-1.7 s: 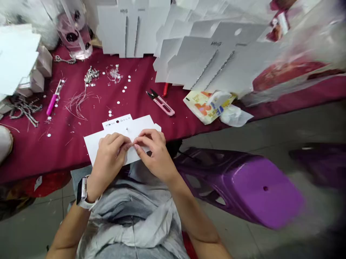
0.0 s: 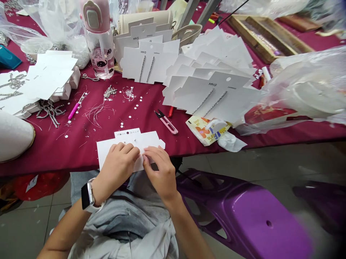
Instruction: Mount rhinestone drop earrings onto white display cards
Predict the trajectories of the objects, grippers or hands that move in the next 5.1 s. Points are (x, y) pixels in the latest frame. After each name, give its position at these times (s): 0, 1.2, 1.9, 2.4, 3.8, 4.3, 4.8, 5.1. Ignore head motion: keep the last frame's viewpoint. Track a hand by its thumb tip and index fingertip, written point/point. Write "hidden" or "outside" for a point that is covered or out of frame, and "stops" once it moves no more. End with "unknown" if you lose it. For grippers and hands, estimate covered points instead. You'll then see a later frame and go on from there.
white display card with rhinestone earrings: (131, 147) (131, 141) (130, 142) (129, 142) (127, 141) (126, 140) (125, 144) (124, 140)
left hand: (136, 156)/(136, 158) (135, 141)/(129, 142) (135, 140)/(130, 141) (135, 142)/(131, 142) (134, 140)/(128, 140) (117, 127)/(116, 126) (121, 146)/(114, 146) (119, 149)/(112, 147)
right hand: (146, 157)/(142, 156) (148, 151)/(144, 153) (139, 146)/(141, 146) (146, 148)/(141, 147) (140, 149)/(138, 152) unknown

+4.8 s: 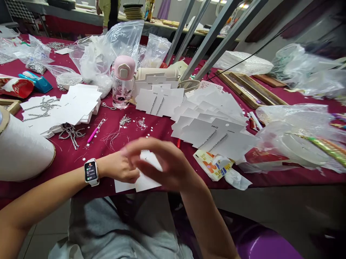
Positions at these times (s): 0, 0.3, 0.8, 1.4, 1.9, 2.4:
white display card with rhinestone earrings: (142, 173) (141, 169) (139, 169) (143, 170) (145, 160) (153, 149)
left hand: (138, 175)/(130, 173) (137, 177)/(128, 175) (136, 175)/(128, 173) (134, 174)/(124, 154) (134, 151)/(132, 141) (132, 139)/(136, 125)
right hand: (126, 150)/(115, 148) (119, 136)/(118, 135) (119, 132)/(119, 134) (152, 121)/(148, 121) (178, 151)/(174, 150) (181, 164)/(181, 161)

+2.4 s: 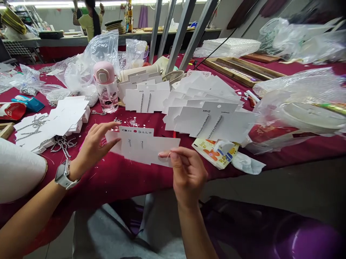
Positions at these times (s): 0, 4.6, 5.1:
white display card with rhinestone earrings: (139, 145) (101, 168) (101, 167)
right hand: (170, 156)/(169, 153) (124, 169)/(123, 174) (124, 171)/(123, 175)

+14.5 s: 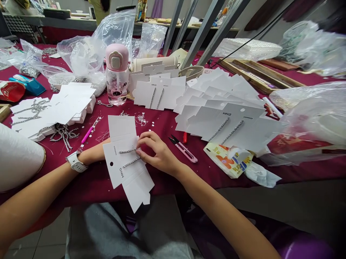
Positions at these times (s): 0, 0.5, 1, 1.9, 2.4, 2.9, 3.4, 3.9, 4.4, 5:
white display card with rhinestone earrings: (128, 160) (127, 160) (127, 159) (126, 154) (123, 157) (141, 155) (163, 154) (147, 158) stops
right hand: (138, 151)/(138, 149) (140, 150)/(139, 150) (139, 150)/(137, 150) (141, 146)/(140, 143) (142, 142)/(136, 139) (174, 143)/(156, 138) (202, 177)/(171, 168) (142, 177)/(141, 172) (139, 159)/(139, 160) (140, 157)/(140, 159)

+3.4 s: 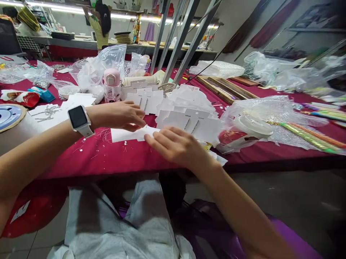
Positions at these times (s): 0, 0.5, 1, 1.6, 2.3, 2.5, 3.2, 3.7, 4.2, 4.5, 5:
white display card with rhinestone earrings: (138, 134) (134, 146) stops
left hand: (138, 130)/(136, 133) (127, 147)/(124, 148) (127, 146)/(126, 147) (131, 146)/(128, 147) (132, 147)/(128, 148) (132, 147)/(129, 148) (132, 146)/(129, 147) (131, 145)/(128, 146) (130, 144)/(126, 147) (129, 144)/(125, 147) (131, 144)/(129, 147)
right hand: (154, 141)/(142, 142) (129, 157)/(130, 156) (129, 148)/(128, 149) (129, 145)/(129, 147) (131, 144)/(131, 146) (132, 144)/(132, 146) (132, 142)/(132, 144) (133, 143)/(131, 141) (129, 148)/(128, 145) (129, 147)/(127, 147) (129, 148)/(128, 148)

